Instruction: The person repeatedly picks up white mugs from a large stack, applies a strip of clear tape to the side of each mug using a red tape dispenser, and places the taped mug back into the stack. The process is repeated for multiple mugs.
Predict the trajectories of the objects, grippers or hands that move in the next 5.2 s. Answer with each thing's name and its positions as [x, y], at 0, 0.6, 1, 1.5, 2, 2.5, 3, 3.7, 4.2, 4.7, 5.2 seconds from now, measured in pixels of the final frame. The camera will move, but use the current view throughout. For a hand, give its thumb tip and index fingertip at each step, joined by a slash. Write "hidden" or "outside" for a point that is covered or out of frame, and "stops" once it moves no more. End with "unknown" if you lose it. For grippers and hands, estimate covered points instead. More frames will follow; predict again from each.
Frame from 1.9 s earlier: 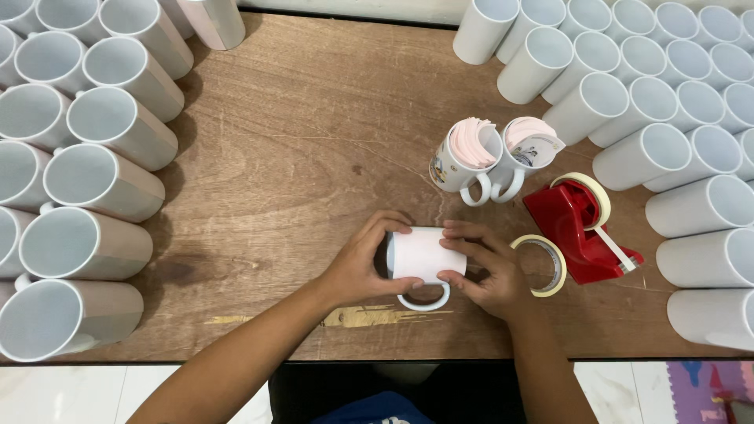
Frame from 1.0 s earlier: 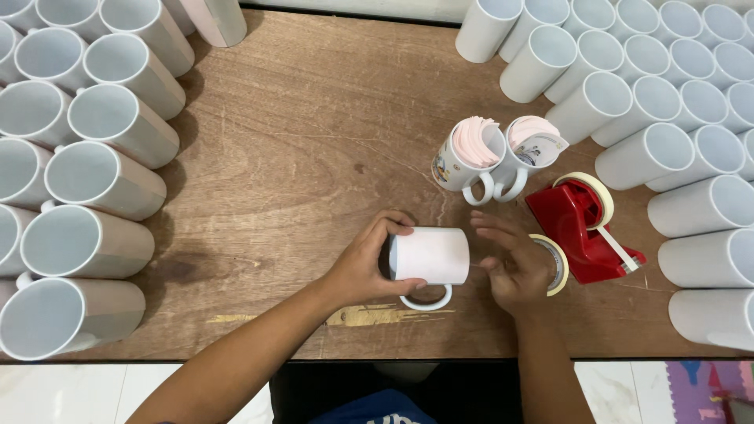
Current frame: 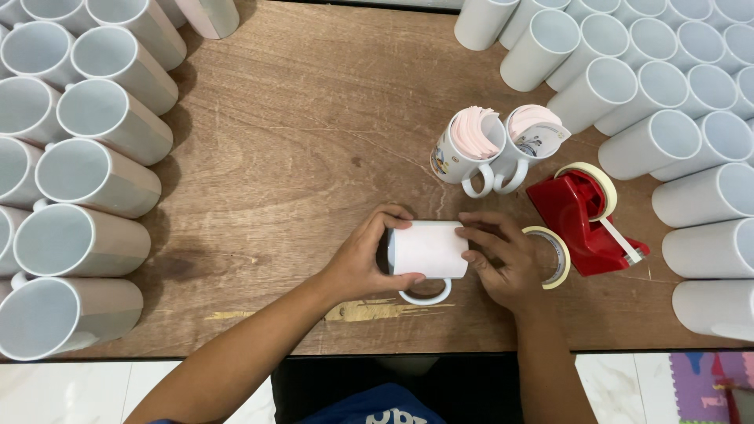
left hand: [422, 280]/[406, 228] [420, 282]/[407, 230] [421, 281]/[409, 229] [423, 282]/[411, 230] [423, 283]/[412, 231] [423, 282]/[407, 232] [420, 285]/[405, 234] [420, 288]/[407, 241] stops
right hand: [461, 250]/[457, 231] [639, 242]/[643, 230] [624, 241]/[612, 245] [648, 257]/[648, 238] [636, 274]/[651, 274] [518, 245]/[520, 243] [426, 227]/[429, 221] [423, 225]/[434, 197] [497, 280]/[512, 235] [630, 244]/[619, 245] [645, 258]/[643, 247]

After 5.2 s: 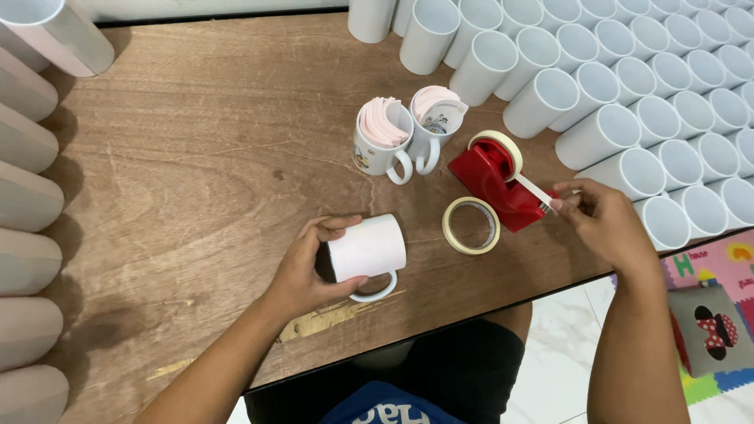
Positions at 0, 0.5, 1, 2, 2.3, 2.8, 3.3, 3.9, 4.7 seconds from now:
left hand: [367, 281]/[341, 241] [364, 281]/[337, 238] [361, 280]/[333, 240] [363, 282]/[335, 241] [364, 284]/[337, 244] [362, 284]/[334, 243] [362, 285]/[336, 243] [365, 282]/[338, 240] [357, 272]/[322, 209]
right hand: [555, 203]/[551, 193] [543, 225]/[560, 218] [382, 293]/[416, 305] [380, 273]/[413, 269] [372, 272]/[413, 239] [380, 271]/[413, 233] [370, 274]/[392, 257] [378, 270]/[391, 253] [386, 264]/[392, 249]

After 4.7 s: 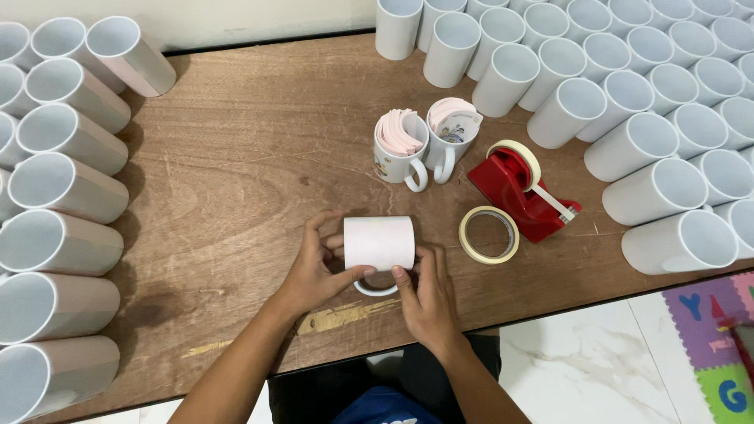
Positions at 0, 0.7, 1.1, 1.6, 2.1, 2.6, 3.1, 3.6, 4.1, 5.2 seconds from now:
white mug wrapped in pale pink paper: [378, 244] [334, 257] [331, 262] [314, 254] [201, 183] [133, 118] [114, 97] [111, 93] [115, 94] [129, 96]
left hand: [371, 272]/[340, 212] [315, 280]/[338, 256] [320, 288]/[321, 284] [256, 257]/[255, 229] [188, 217]/[162, 212] [188, 218]/[163, 210] [192, 220]/[170, 209] [198, 218]/[172, 211] [202, 219]/[176, 210] [266, 203]/[242, 188]
right hand: [399, 266]/[407, 253] [357, 295]/[375, 230] [339, 300]/[340, 228] [322, 289]/[321, 244] [214, 218]/[215, 183] [144, 152]/[144, 115] [126, 133]/[120, 92] [126, 130]/[106, 75] [128, 130]/[103, 66] [275, 249]/[248, 175]

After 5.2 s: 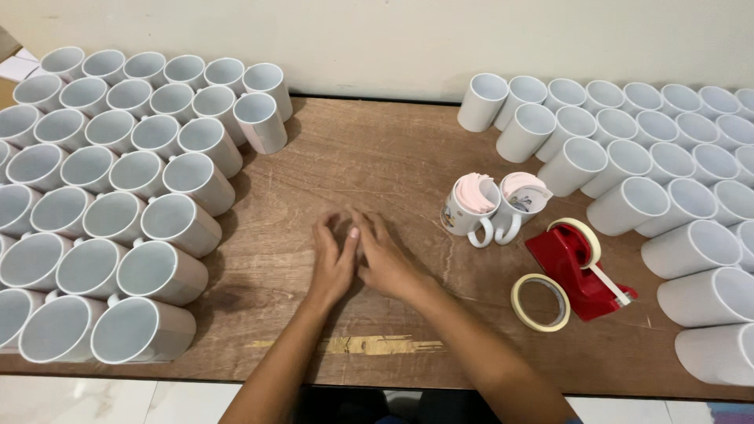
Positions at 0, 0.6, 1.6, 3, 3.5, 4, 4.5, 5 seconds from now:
white mug: [482, 101] [482, 101] [481, 101] [431, 323] [449, 323] [456, 305] [450, 300] [444, 291]
left hand: [356, 229]/[335, 212] [446, 158]/[422, 147] [458, 166]/[438, 156] [390, 288]/[405, 293] [449, 341]/[439, 291] [460, 320]/[463, 283] [451, 309]/[452, 287] [443, 297]/[440, 275]
right hand: [355, 269]/[349, 203] [480, 169]/[481, 151] [485, 117]/[485, 83] [419, 381]/[461, 290] [480, 352]/[471, 298] [483, 318]/[483, 285] [476, 311]/[480, 282] [484, 212]/[492, 206]

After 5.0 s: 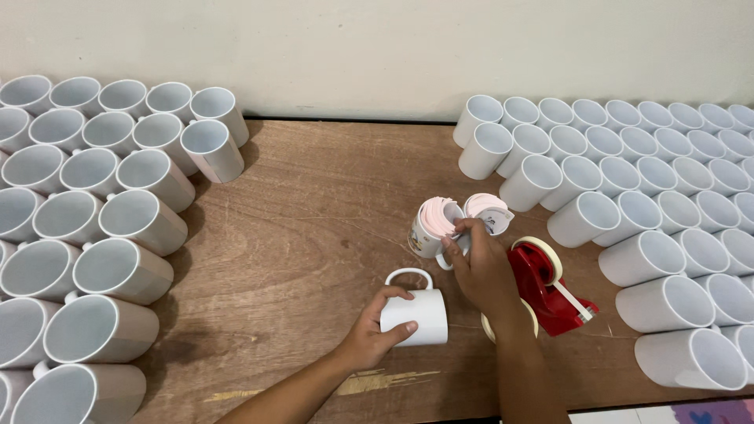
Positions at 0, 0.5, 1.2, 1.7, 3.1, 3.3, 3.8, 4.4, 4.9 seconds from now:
white mug: [415, 317] [416, 319] [415, 320] [415, 317] [416, 326] [415, 327] [413, 336] stops
pale pink paper sheet: [452, 217] [455, 206] [432, 329] [421, 321] [417, 333] [416, 335] [415, 345] [416, 350] [416, 351]
left hand: [413, 326]/[409, 303] [416, 328]/[412, 300] [405, 323]/[406, 288] [404, 316]/[407, 290] [398, 356]/[395, 309] [398, 357]/[397, 316] [397, 372]/[391, 331] [397, 378]/[392, 335] [398, 379]/[392, 334]
right hand: [448, 239]/[456, 231] [463, 224]/[475, 211] [429, 306]/[433, 279] [426, 327]/[435, 304] [425, 356]/[424, 314] [423, 359]/[423, 311] [431, 370]/[427, 329] [432, 373]/[431, 338] [431, 374]/[430, 338]

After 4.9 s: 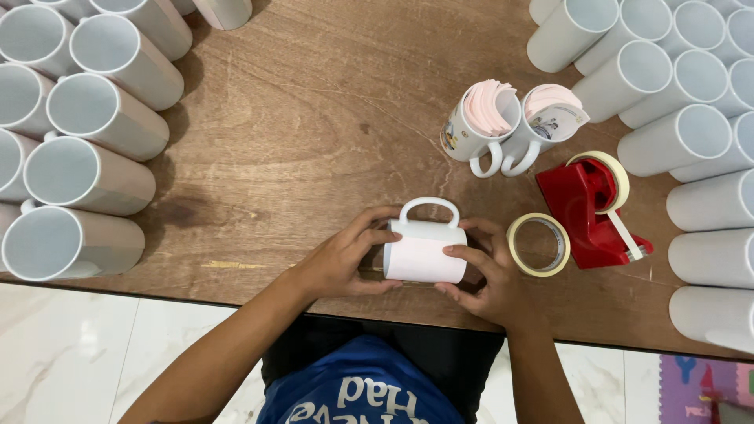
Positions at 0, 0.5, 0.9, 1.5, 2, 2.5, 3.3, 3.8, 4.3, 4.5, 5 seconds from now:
white mug: [425, 250] [425, 250] [426, 250] [427, 247] [430, 238] [434, 232] [430, 241] stops
pale pink paper sheet: [426, 259] [426, 259] [427, 259] [428, 257] [430, 248] [434, 240] [431, 249] stops
left hand: [400, 284]/[402, 236] [401, 282]/[402, 238] [403, 281]/[401, 237] [402, 278]/[404, 233] [403, 273]/[405, 224] [406, 268]/[407, 216] [401, 276]/[403, 223] stops
right hand: [437, 285]/[445, 248] [438, 286]/[446, 248] [437, 284]/[446, 247] [439, 286]/[446, 248] [439, 277]/[449, 241] [463, 284]/[490, 237] [638, 248]/[638, 247] [646, 244]/[636, 247] [650, 244]/[641, 251] [653, 254]/[648, 247] [645, 267]/[685, 277]

